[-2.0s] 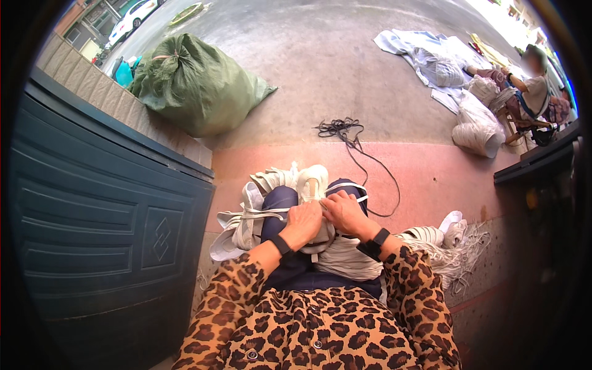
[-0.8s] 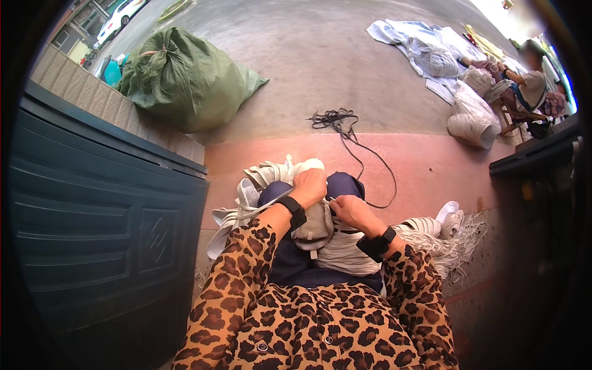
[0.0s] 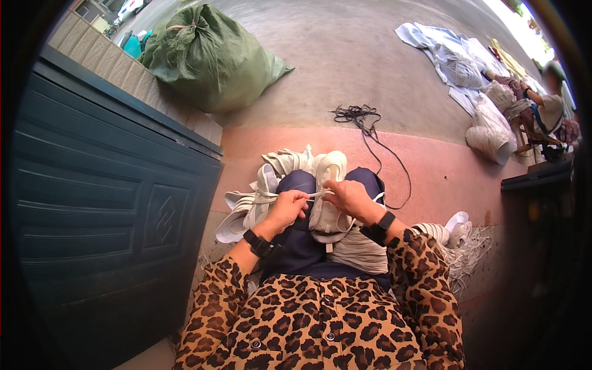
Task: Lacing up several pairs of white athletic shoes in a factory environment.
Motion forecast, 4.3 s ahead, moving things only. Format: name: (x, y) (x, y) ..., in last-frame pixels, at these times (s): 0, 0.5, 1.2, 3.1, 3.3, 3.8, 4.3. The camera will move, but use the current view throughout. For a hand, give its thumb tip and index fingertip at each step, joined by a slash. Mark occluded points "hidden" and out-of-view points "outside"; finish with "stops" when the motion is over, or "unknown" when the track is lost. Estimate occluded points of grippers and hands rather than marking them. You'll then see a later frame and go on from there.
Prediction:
white athletic shoe upper: (329, 197) (330, 197) (331, 196) (323, 171) (329, 179) (339, 185) (335, 195)
flat cream shoelace: (314, 194) (317, 180) (322, 181) (352, 192) (356, 199) (350, 198) (336, 189)
left hand: (307, 200)/(310, 199) (317, 184)/(315, 185) (319, 190)/(319, 187) (311, 193)/(309, 195) (311, 196)/(311, 188) (349, 204)/(346, 200) (340, 194)/(343, 194)
right hand: (327, 196)/(329, 187) (333, 185)/(339, 185) (333, 185)/(338, 185) (296, 190)/(297, 191) (314, 198)/(315, 199) (366, 199)/(362, 208) (349, 193)/(339, 190)

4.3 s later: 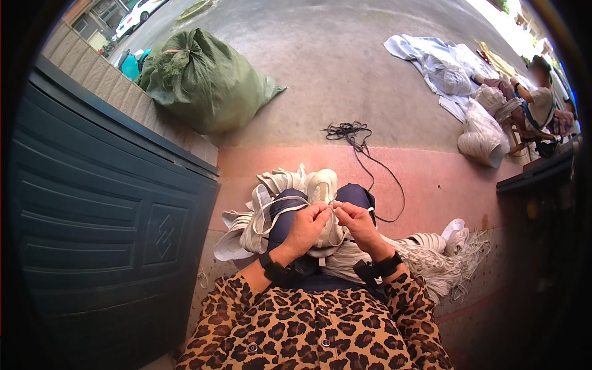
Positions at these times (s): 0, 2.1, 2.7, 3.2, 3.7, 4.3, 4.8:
flat cream shoelace: (326, 205) hidden hidden (358, 222) hidden (304, 277) (322, 212)
left hand: (329, 211)/(333, 210) (325, 197)/(325, 190) (328, 175)/(331, 182) (46, 79)/(52, 80) unknown

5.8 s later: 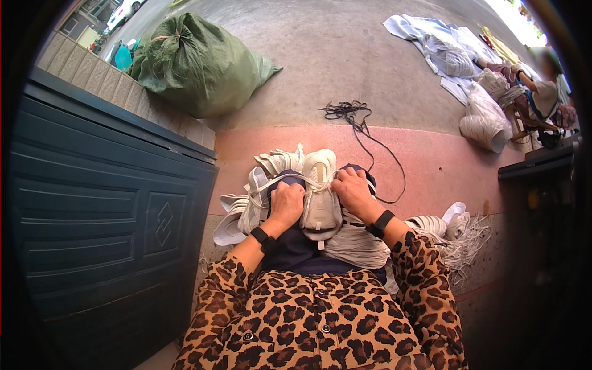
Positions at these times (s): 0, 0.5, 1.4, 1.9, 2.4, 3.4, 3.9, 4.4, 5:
flat cream shoelace: (318, 186) (317, 187) (324, 181) (326, 183) (374, 192) (319, 189) stops
left hand: (303, 192)/(301, 193) (309, 195)/(305, 193) (319, 185)/(317, 182) (327, 175)/(326, 176) (312, 179)/(308, 177) (301, 183)/(304, 178) (323, 181)/(324, 170) (128, 143)/(133, 148) (300, 192)/(305, 194)
right hand: (338, 191)/(338, 189) (331, 197)/(340, 194) (334, 198)/(335, 197) (335, 192)/(331, 190) (563, 171)/(563, 171) (316, 203)/(320, 205) unknown

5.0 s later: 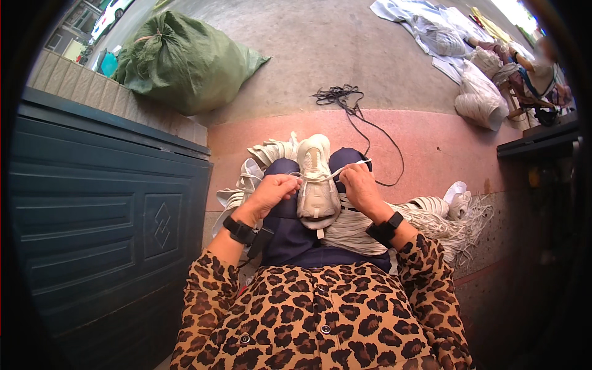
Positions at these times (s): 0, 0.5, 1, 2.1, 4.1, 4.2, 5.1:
flat cream shoelace: (316, 178) (314, 176) (315, 177) (325, 172) (403, 144) (342, 167) (314, 181)
left hand: (295, 179)/(300, 181) (295, 185)/(295, 187) (299, 184)/(297, 186) (318, 176)/(317, 174) (323, 166)/(330, 171) (236, 116)/(240, 127) (298, 189)/(302, 189)

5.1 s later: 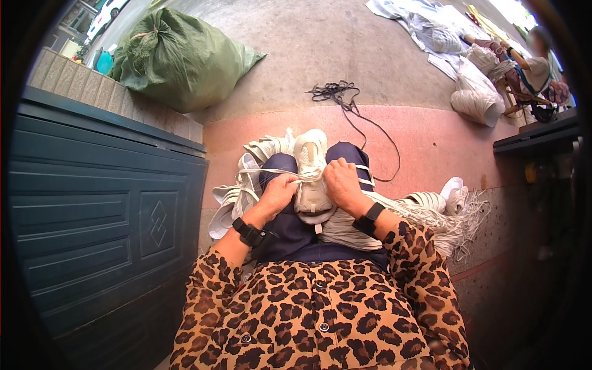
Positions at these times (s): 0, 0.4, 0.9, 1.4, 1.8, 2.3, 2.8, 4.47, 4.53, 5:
left hand: (295, 184)/(299, 184) (293, 186)/(293, 186) (296, 179)/(293, 177) (301, 181)/(295, 180) (298, 188)/(298, 183) (315, 159)/(317, 162) (303, 188)/(304, 184) (309, 185)/(310, 174) (307, 186)/(308, 172) (315, 190)/(317, 181)
right hand: (333, 178)/(330, 174) (332, 182)/(331, 180) (330, 180)/(336, 178) (329, 182)/(337, 182) (336, 179)/(336, 179) (330, 184)/(330, 183) (338, 144)/(341, 142) (320, 190)/(318, 174) (318, 189)/(315, 174) (338, 184)/(335, 176)

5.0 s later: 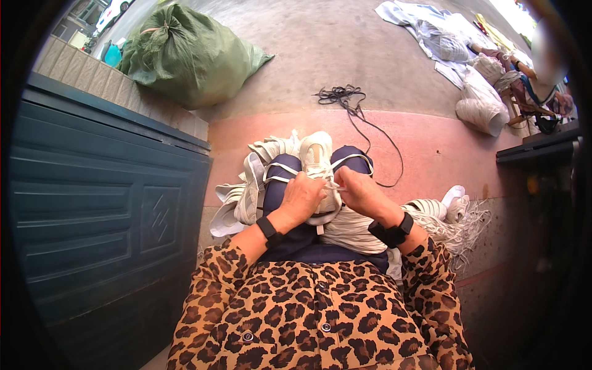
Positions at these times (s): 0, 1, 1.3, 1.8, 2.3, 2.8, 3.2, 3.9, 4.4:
flat cream shoelace: (321, 175) (313, 178) (315, 175) (320, 171) (312, 179) (312, 177) (312, 177) (289, 182) (291, 183)
left hand: (318, 192)/(320, 183) (316, 203)/(315, 200) (302, 191)/(308, 180) (312, 184)/(320, 171) (279, 190)/(279, 188) (282, 187)/(281, 185) (282, 189)/(282, 187) (172, 183)/(168, 182) (130, 181)/(131, 180)
right hand: (342, 187)/(339, 178) (324, 186)/(322, 178) (325, 189)/(319, 179) (328, 188)/(321, 180) (339, 170)/(338, 169) (336, 167)/(339, 168) (336, 169)/(340, 171) (345, 158)/(343, 154) (340, 182)/(335, 177)

